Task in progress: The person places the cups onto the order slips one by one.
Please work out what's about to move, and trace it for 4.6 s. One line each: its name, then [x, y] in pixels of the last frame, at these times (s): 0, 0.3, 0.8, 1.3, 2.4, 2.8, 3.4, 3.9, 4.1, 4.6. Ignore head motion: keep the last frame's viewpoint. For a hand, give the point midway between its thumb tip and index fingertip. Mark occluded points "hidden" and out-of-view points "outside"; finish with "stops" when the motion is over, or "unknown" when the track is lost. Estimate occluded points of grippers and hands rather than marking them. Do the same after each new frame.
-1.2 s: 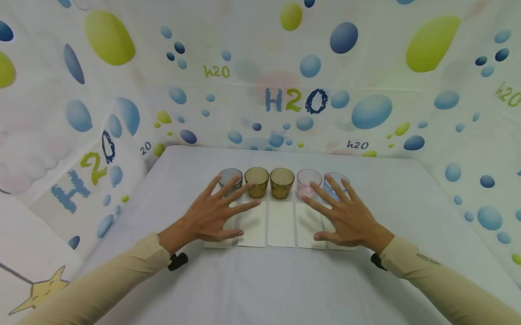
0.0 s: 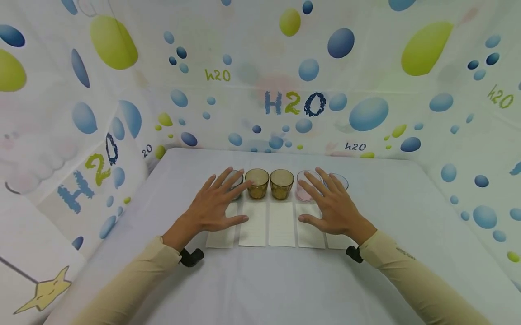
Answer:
right hand: [292, 199] [288, 196] [278, 191] [267, 189] [250, 184] [240, 185] [232, 181] [227, 178] [225, 178] [223, 180]

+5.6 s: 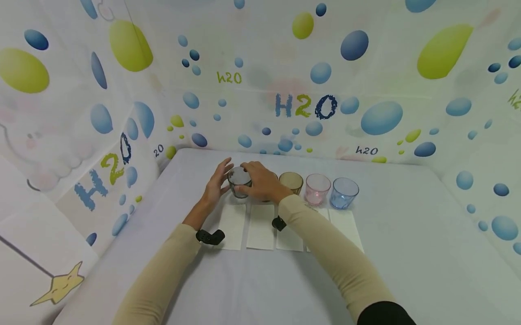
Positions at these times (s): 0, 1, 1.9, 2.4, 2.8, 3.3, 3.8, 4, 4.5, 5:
gray glass cup: [239, 181] [233, 192] [230, 205] [230, 210] [229, 214] stops
left hand: [220, 162] [213, 168] [210, 180] [211, 185] [210, 187] [211, 189] [213, 190] [213, 187] [214, 173] [217, 169]
right hand: [232, 176] [225, 187] [222, 201] [221, 206] [219, 211] [220, 211] [221, 211] [223, 209] [227, 204] [232, 199]

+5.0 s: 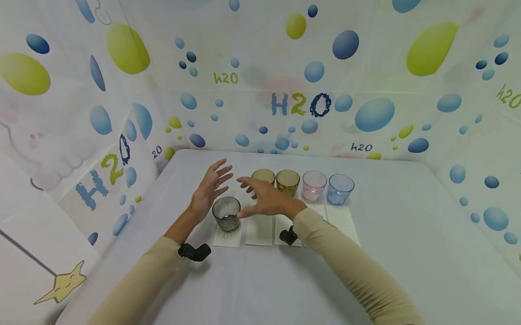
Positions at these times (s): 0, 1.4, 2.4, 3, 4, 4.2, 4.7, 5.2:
left hand: [215, 167] [235, 201] [235, 208] stops
right hand: [231, 196] [248, 179] [253, 175] [255, 176] [255, 179] [254, 178] [252, 173] [251, 169]

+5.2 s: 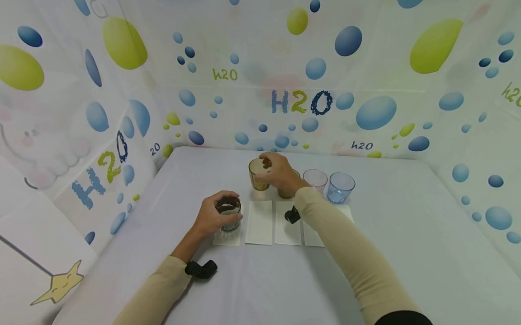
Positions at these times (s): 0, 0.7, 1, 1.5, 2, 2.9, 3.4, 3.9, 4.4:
amber glass cup: [260, 174] [258, 176] [257, 179] [257, 188] [258, 195] [257, 208] [259, 212] stops
right hand: [250, 168] [247, 170] [247, 173] [247, 183] [248, 191] [248, 203] [248, 207] stops

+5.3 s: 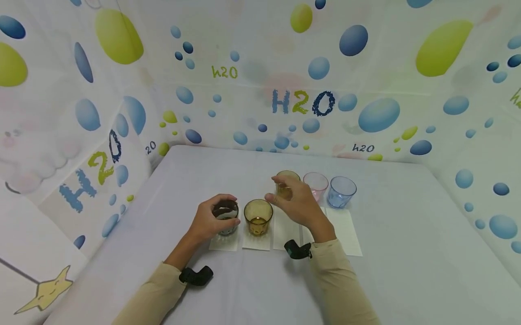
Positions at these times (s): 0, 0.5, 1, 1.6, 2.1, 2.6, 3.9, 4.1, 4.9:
amber glass cup: [287, 184] [287, 184] [287, 184] [287, 184] [287, 184] [286, 185] [288, 181] [289, 180] [292, 172]
right hand: [262, 189] [273, 175] [281, 170] [281, 173] [280, 177] [280, 180] [281, 179] [282, 176] [283, 167]

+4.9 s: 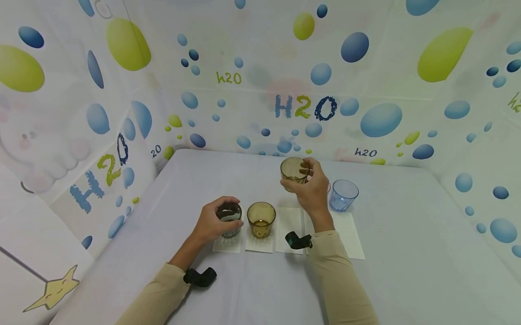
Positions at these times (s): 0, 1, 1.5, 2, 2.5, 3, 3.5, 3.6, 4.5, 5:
amber glass cup: [295, 174] [296, 173] [297, 176] [297, 181] [299, 184] [297, 191] [294, 199] [294, 200] [293, 208] [292, 212]
right hand: [286, 170] [288, 168] [289, 171] [289, 177] [291, 180] [288, 188] [285, 196] [285, 198] [284, 206] [284, 211]

